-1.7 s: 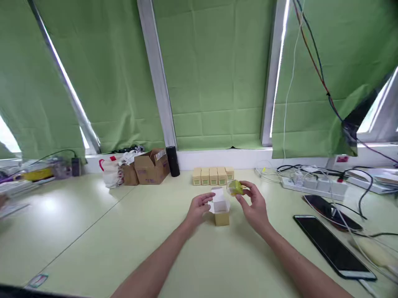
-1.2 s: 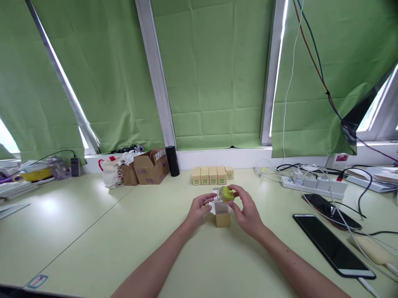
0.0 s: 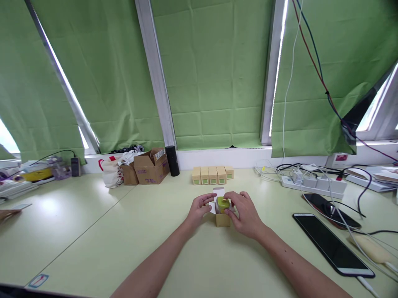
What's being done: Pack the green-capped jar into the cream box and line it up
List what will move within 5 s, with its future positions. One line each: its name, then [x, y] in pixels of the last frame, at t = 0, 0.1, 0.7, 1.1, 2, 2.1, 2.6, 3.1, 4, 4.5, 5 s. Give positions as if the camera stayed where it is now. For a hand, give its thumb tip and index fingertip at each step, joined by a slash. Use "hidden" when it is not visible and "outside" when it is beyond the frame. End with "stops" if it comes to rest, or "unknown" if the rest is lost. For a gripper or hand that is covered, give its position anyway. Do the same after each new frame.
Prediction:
left hand: [212, 209]/[216, 196] [212, 209]/[216, 195] [212, 209]/[216, 195] [213, 209]/[216, 196] [213, 208]/[216, 196] [213, 208]/[216, 196] [213, 201]/[216, 196] [216, 204]/[217, 197] [220, 206]/[216, 199] stops
right hand: [229, 211]/[225, 203] [229, 212]/[225, 204] [226, 208]/[223, 210] [227, 205]/[223, 207] [224, 207]/[221, 211] [224, 205]/[221, 209] [234, 201]/[230, 196] [233, 203]/[231, 195] [233, 203]/[231, 195] [231, 203]/[231, 194] [228, 202]/[229, 195]

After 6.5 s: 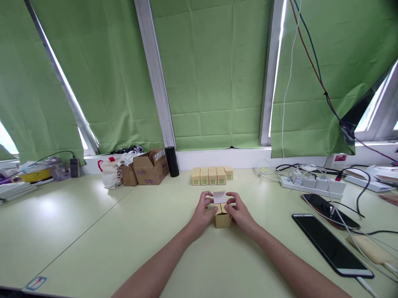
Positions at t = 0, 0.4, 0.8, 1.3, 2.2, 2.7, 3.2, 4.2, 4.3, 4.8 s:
left hand: [220, 207]/[213, 197] [220, 207]/[215, 201] [220, 207]/[216, 204] [221, 207]/[217, 206] [215, 207]/[215, 206] [217, 214]/[218, 214] [216, 216]/[217, 215] [215, 216]/[216, 219] [215, 217]/[216, 219] [212, 207]/[217, 207]
right hand: [224, 205]/[226, 197] [225, 205]/[226, 196] [225, 205]/[226, 196] [226, 205]/[226, 197] [228, 208]/[228, 208] [227, 212]/[229, 213] [227, 215]/[228, 214] [230, 217]/[231, 217] [231, 217]/[231, 218] [231, 217]/[228, 214]

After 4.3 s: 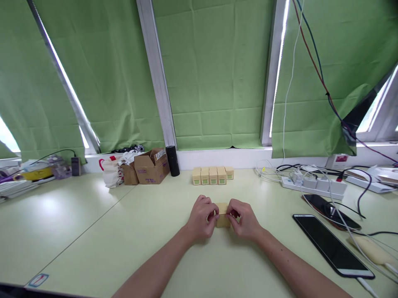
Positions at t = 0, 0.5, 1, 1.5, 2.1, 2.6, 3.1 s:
small cream box: [223, 215] [222, 215] [222, 213] [223, 211] [224, 208] [224, 208] [235, 185]
left hand: [215, 216]/[216, 218] [213, 206]/[217, 206] [210, 203]/[213, 207] [210, 208]/[215, 204] [210, 207]/[212, 209] stops
right hand: [231, 216]/[232, 218] [232, 217]/[229, 213] [235, 207]/[232, 203] [234, 213]/[229, 206] [238, 213]/[234, 207] [229, 215]/[226, 199] [238, 189]/[239, 181]

